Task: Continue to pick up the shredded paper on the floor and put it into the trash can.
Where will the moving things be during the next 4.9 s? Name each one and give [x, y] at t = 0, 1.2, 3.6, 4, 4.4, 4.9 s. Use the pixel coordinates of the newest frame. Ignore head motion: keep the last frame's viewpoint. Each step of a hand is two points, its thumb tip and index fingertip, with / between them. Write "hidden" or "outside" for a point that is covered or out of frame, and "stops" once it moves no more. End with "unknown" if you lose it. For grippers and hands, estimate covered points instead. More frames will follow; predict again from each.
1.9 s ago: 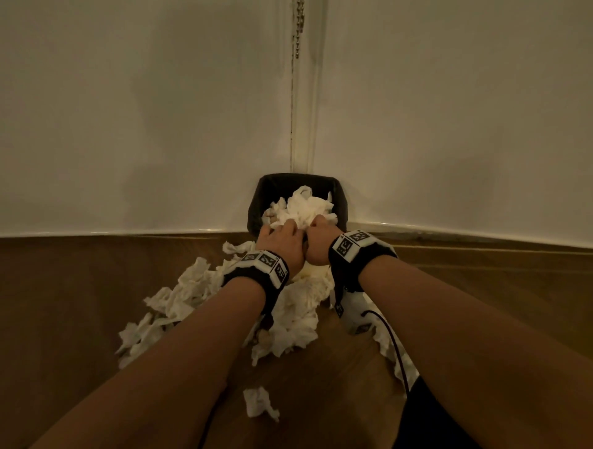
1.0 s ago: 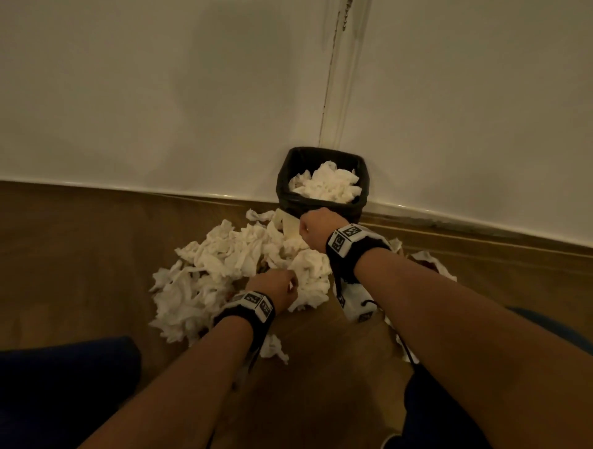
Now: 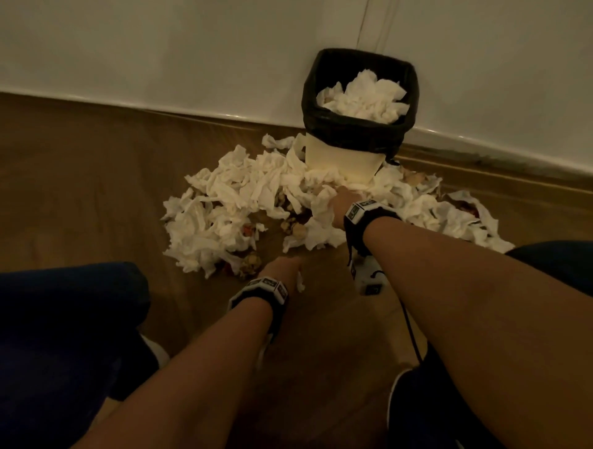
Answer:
small white paper scrap: [300, 282] [350, 77] [359, 76] [333, 85] hidden hidden
bunch of white shredded paper: [325, 202] [444, 54] [404, 79] [374, 91] [360, 93] [365, 96]
left hand: [290, 276]/[295, 274] [340, 75]/[349, 50] [363, 82]/[368, 83] [364, 114]/[351, 119] [359, 121]/[348, 132] [337, 100]/[338, 95]
right hand: [336, 212]/[334, 193] [460, 42]/[451, 37] [419, 73]/[428, 58] [379, 109]/[381, 102] [362, 117]/[361, 120] [368, 92]/[363, 81]

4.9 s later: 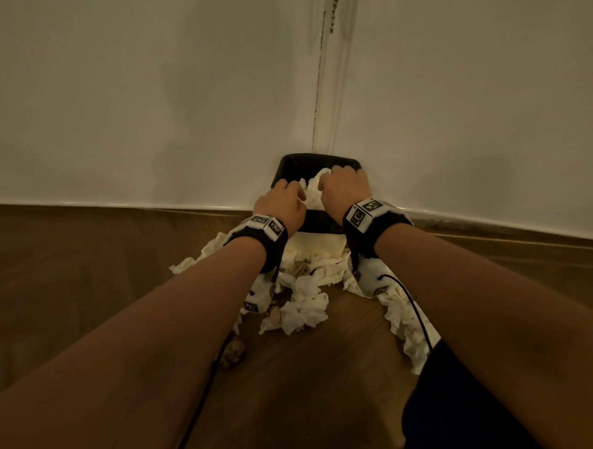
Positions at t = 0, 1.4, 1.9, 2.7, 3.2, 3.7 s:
clump of white shredded paper: [304, 308] [304, 308] [305, 299] [305, 299] [305, 299] [361, 231]
left hand: [300, 199]/[301, 194] [264, 316]/[259, 325] [284, 321]/[278, 302] [267, 316]/[274, 323] [273, 309]/[271, 301] [291, 259]/[291, 242]
right hand: [325, 190]/[320, 181] [279, 310]/[278, 303] [290, 312]/[291, 307] unknown

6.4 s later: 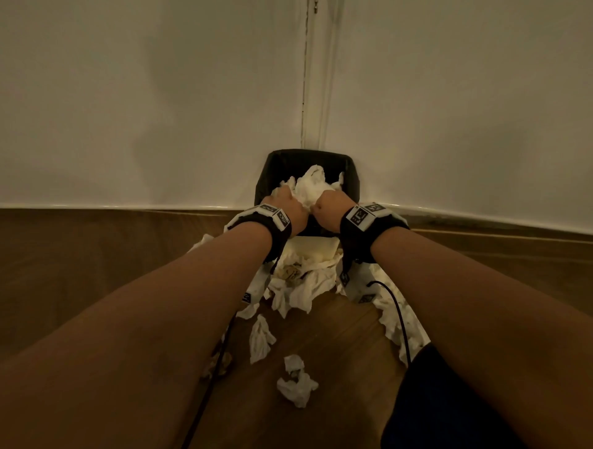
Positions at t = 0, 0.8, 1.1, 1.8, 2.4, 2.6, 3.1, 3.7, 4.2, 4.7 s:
clump of white shredded paper: [312, 192] [325, 196] [325, 196] [325, 196] [325, 196] [325, 196] [325, 196] [325, 196] [325, 196] hidden
narrow white paper scrap: [261, 338] [261, 338] [261, 338] [274, 342] [284, 345] [284, 356] hidden hidden [309, 174] [303, 171]
crumpled white paper scrap: [296, 383] [296, 383] [296, 383] [296, 383] [296, 383] [290, 388] [309, 331] [388, 296] [401, 193] [355, 173]
left hand: [298, 212]/[291, 203] [282, 206]/[285, 190] [273, 245]/[278, 237] [267, 348]/[285, 319] [275, 356]/[281, 333] [279, 356]/[274, 345] [269, 314]/[270, 302] [244, 228]/[278, 207] [312, 168]/[318, 162] [304, 167]/[310, 160]
right hand: [316, 213]/[322, 214] [337, 194]/[332, 189] [316, 212]/[316, 202] [291, 381]/[287, 325] [286, 379]/[281, 359] [283, 383]/[282, 362] [305, 324]/[305, 324] [374, 247]/[354, 244] [393, 158]/[384, 178] [340, 190]/[342, 183]

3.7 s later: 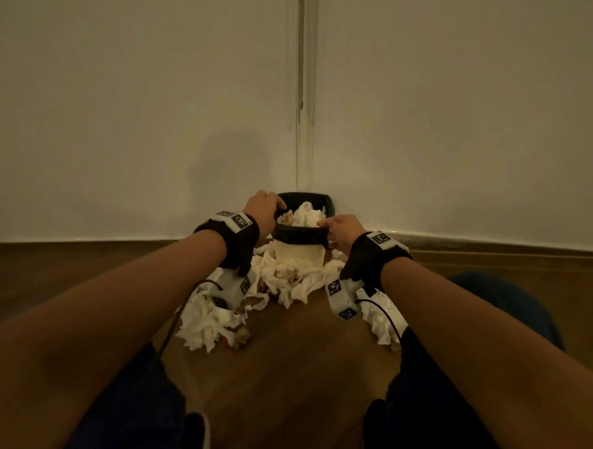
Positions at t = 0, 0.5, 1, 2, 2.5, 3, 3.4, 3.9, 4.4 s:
narrow white paper scrap: hidden [292, 189] [292, 196] [288, 210] hidden hidden hidden hidden hidden
crumpled white paper scrap: [331, 243] [333, 196] [318, 195] [311, 209] hidden hidden hidden hidden hidden
left hand: [262, 213]/[278, 206] [294, 189]/[297, 187] [292, 195]/[296, 192] [293, 226]/[296, 218] [281, 217]/[275, 224] [299, 270]/[298, 266] [295, 288]/[300, 286] [295, 293]/[302, 281] [291, 290]/[292, 287]
right hand: [326, 225]/[318, 227] [334, 184]/[328, 192] [314, 208]/[313, 202] [306, 226]/[303, 219] [292, 202]/[296, 211] [309, 274]/[314, 276] [303, 299]/[301, 288] [300, 304]/[299, 292] [312, 283]/[314, 283]

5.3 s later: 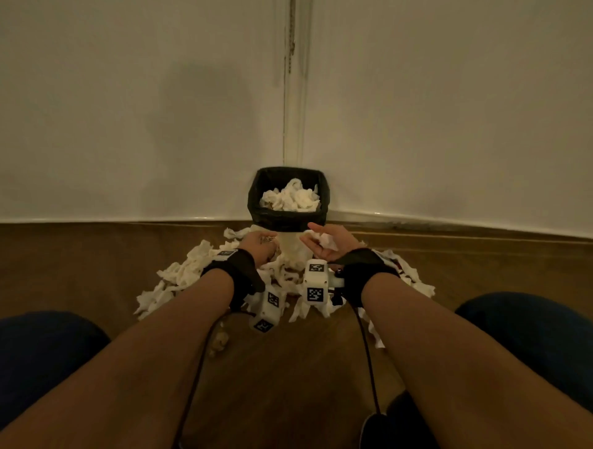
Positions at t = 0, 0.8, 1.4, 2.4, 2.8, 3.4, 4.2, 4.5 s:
crumpled tan paper wad: [268, 241] [275, 178] hidden [272, 176] hidden hidden [268, 188] [268, 188]
torn white paper piece: [326, 242] [334, 172] hidden [302, 172] [280, 183] [279, 185] stops
left hand: [276, 243]/[276, 236] [287, 181]/[287, 169] [260, 136]/[264, 170] [277, 172]/[275, 169] [272, 179]/[271, 172] [210, 222]/[214, 216] [162, 327]/[162, 319] [142, 326]/[133, 335]
right hand: [311, 229]/[305, 226] [341, 185]/[322, 172] [355, 150]/[339, 154] [299, 173]/[304, 171] [287, 179]/[288, 170] [259, 182]/[255, 184] [208, 330]/[221, 322] [196, 349]/[222, 305]

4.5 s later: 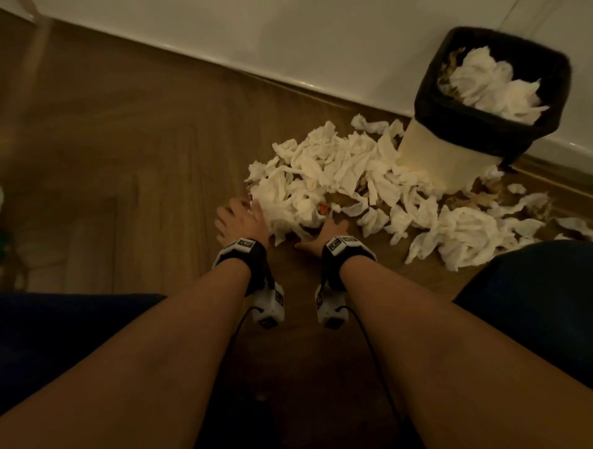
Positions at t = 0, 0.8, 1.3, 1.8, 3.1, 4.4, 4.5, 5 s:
handful of white paper shreds: [275, 213] [282, 212] [270, 221] [265, 215] [513, 86] [490, 84] stops
brown paper ball: [320, 234] [322, 210] [327, 213] [328, 216] outside hidden hidden hidden
left hand: [253, 202]/[242, 207] [302, 239]/[296, 222] [255, 227]/[267, 217] [254, 232]/[256, 230] [528, 61]/[541, 74] [422, 32]/[447, 16] [389, 52]/[412, 37] [277, 139]/[285, 137]
right hand: [296, 244]/[331, 208] [322, 221]/[317, 218] [336, 215]/[332, 224] [327, 227]/[327, 219] outside [579, 46]/[550, 44] [545, 55]/[519, 51] [361, 113]/[356, 115]

